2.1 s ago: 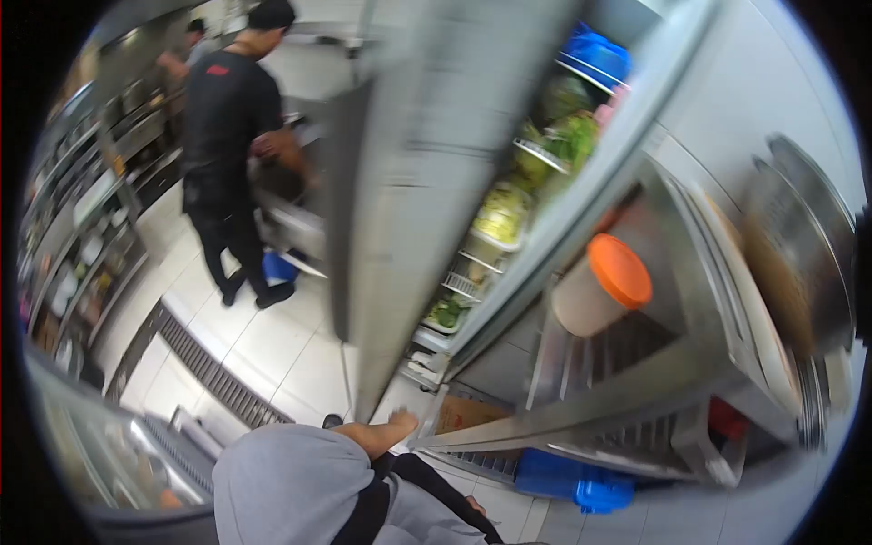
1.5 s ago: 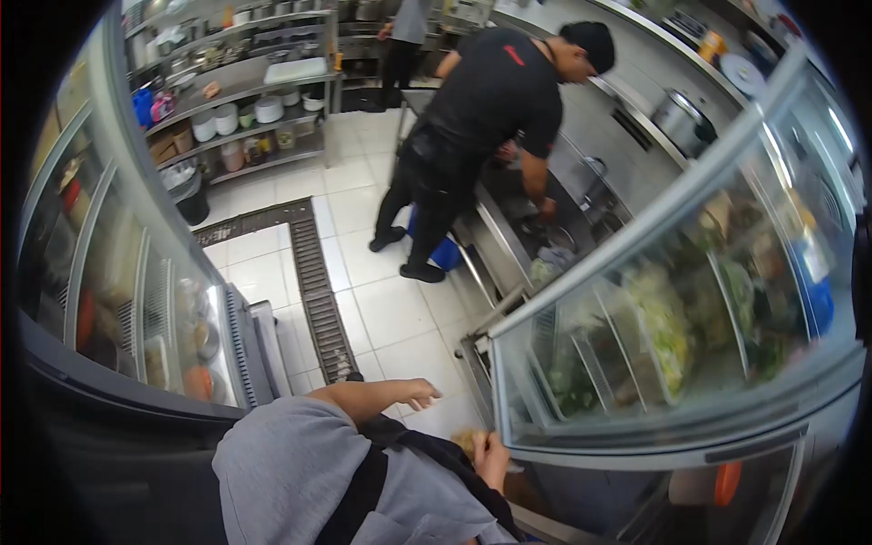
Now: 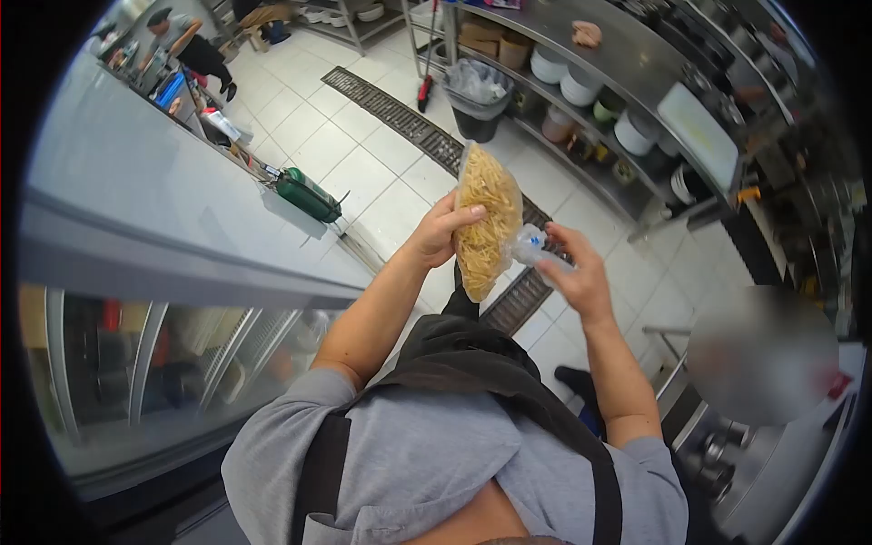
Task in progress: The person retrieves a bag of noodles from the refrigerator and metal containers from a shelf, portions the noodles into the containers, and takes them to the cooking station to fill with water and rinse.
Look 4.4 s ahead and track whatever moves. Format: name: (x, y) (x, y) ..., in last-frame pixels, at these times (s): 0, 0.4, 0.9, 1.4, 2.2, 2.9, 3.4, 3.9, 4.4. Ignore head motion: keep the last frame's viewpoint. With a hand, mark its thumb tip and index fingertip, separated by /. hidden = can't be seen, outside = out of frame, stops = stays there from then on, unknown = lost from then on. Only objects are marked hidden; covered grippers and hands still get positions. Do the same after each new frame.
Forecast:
clear plastic noodle bag: (488, 221) (480, 142) (406, 38) outside outside outside outside outside outside
left hand: (481, 206)/(494, 185) (433, 129)/(424, 128) (344, 141)/(342, 145) (332, 139)/(332, 144) (283, 46)/(281, 50) outside outside outside outside
right hand: (546, 251)/(557, 225) (510, 151)/(517, 147) (532, 163)/(538, 164) outside (390, 16)/(394, 17) outside outside outside outside

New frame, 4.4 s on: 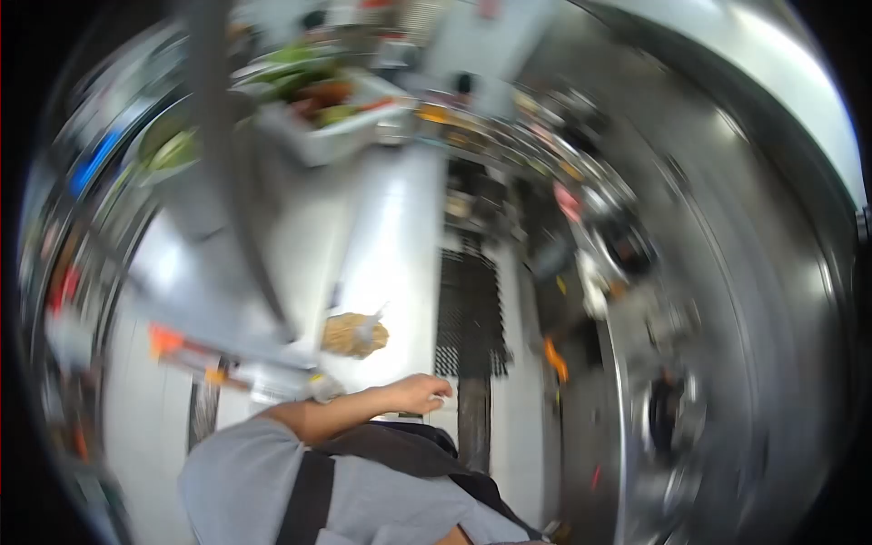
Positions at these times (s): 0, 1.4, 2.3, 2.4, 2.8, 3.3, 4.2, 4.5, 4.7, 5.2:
right hand: (460, 465)/(465, 467) (280, 521)/(284, 513) (171, 515)/(175, 509) (148, 532)/(153, 526) unknown

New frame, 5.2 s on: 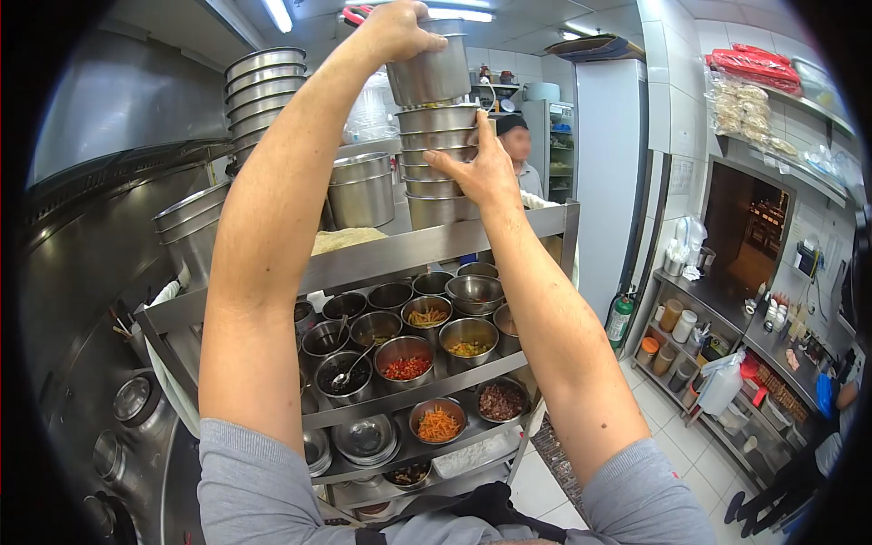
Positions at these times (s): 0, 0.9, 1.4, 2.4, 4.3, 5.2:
round steel container: (429, 74) (558, 466) (565, 501) (557, 529) hidden hidden
steel container with pink-handled scissors: (426, 31) (567, 439) (570, 489) (603, 441) hidden hidden
left hand: (439, 42)/(415, 19) (532, 468)/(538, 452) (532, 508)/(533, 491) (565, 469)/(553, 451) unknown
right hand: (430, 159)/(485, 112) (607, 425)/(583, 414) (622, 456)/(600, 437) (613, 459)/(587, 450) unknown

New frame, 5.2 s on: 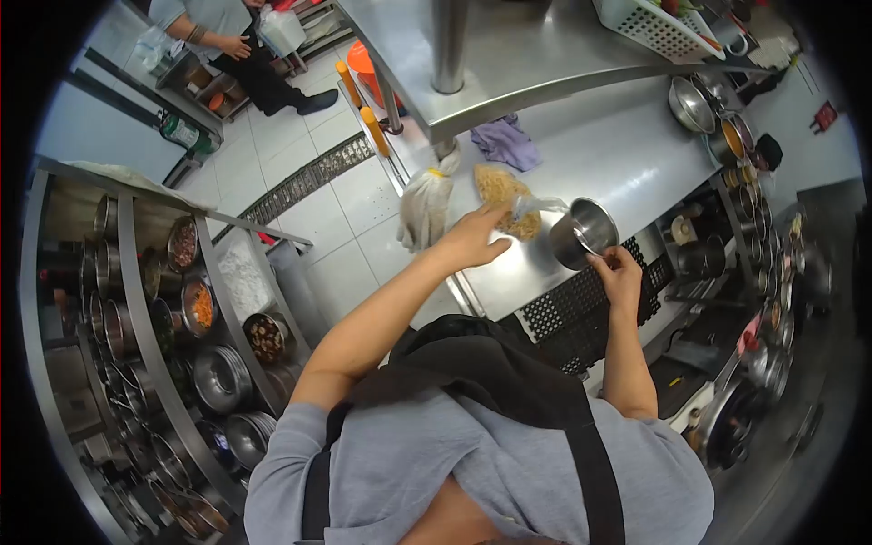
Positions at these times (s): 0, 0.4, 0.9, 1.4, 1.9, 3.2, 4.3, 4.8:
clear plastic noodle bag: (507, 199) (511, 210) (522, 261) (516, 272) (526, 277) (532, 252) (513, 255) (510, 262)
round steel container: (583, 233) (586, 194) (549, 211) stops
left hand: (503, 238)/(503, 202) (508, 199)/(502, 193) (505, 245)/(503, 249) (502, 256)/(492, 259) (501, 263)/(492, 263) (531, 237)/(522, 245) (498, 259)/(489, 245) (483, 255)/(469, 234)
right hand: (592, 255)/(605, 255) (584, 223)/(593, 212) (549, 257)/(545, 241) (542, 249)/(548, 246) (541, 249)/(545, 246) (535, 252)/(542, 247) (532, 242)/(535, 232) (548, 241)/(551, 234)

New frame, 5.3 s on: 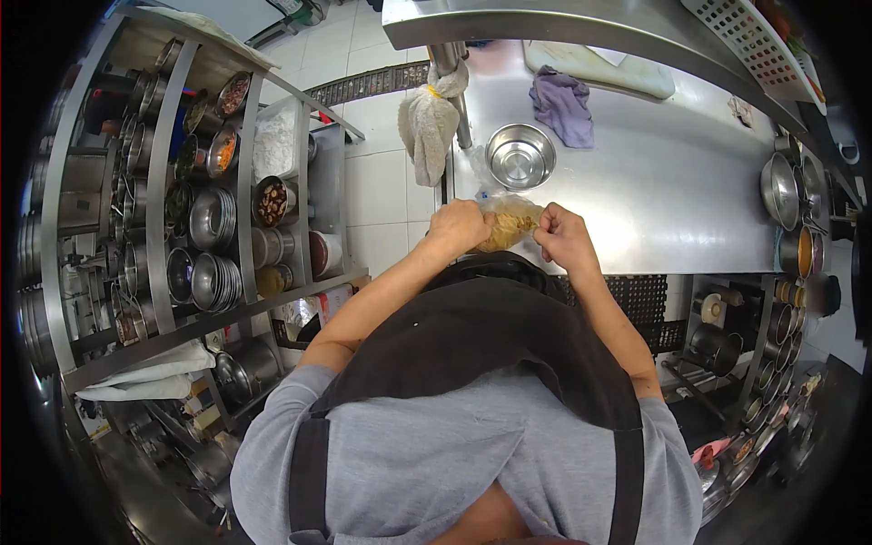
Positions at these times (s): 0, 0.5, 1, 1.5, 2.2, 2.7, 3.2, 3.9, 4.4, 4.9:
clear plastic noodle bag: (507, 222) (512, 223) (496, 223) (525, 134) (503, 147) (509, 150) (513, 166) (515, 156) (525, 148) (519, 155)
left hand: (488, 214)/(470, 215) (476, 222)/(473, 216) (474, 200)/(476, 195) (487, 125)/(490, 122) (471, 165)/(468, 164) (473, 143)/(468, 136) (490, 163)/(480, 143) (495, 145)/(486, 122) (503, 136)/(498, 112) (500, 135)/(499, 124)
right hand: (538, 228)/(546, 230) (559, 209)/(568, 207) (547, 213)/(556, 210) (573, 158)/(585, 166) (563, 153)/(570, 144) (556, 151)/(551, 147) (553, 169)/(550, 160) (555, 173)/(556, 158) (565, 161)/(560, 155) (561, 158)/(564, 151)

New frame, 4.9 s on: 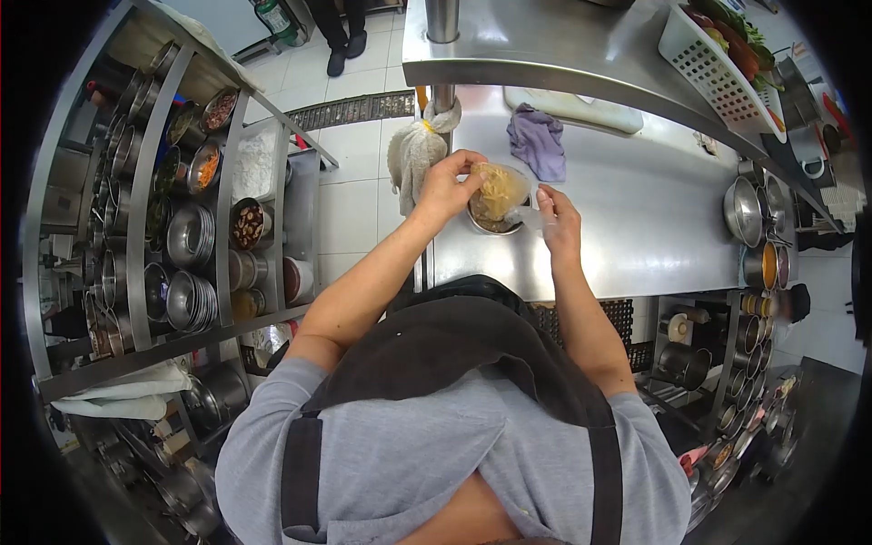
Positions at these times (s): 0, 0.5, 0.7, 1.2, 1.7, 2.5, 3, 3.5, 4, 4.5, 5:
clear plastic noodle bag: (500, 189) (498, 186) (501, 181) (503, 190) (499, 196) (498, 184) (498, 180) (510, 197) (504, 173) (498, 144) (495, 140)
left hand: (484, 170)/(483, 160) (482, 157)/(483, 152) (489, 154)/(489, 150) (494, 157)/(493, 152) (490, 161)/(485, 159) (481, 154)/(476, 152) (486, 171)/(474, 149) (505, 210)/(500, 191) (484, 174)/(481, 161) (483, 143)/(484, 145) (477, 139)/(482, 137)
right hand: (538, 192)/(541, 186) (532, 179)/(532, 178) (535, 178)/(535, 176) (539, 188)/(540, 186) (529, 214)/(538, 196) (536, 200)/(534, 187) (539, 201)/(538, 187) (546, 211)/(545, 197) (551, 199)/(551, 181) (564, 167)/(567, 151) (572, 178)/(562, 168)

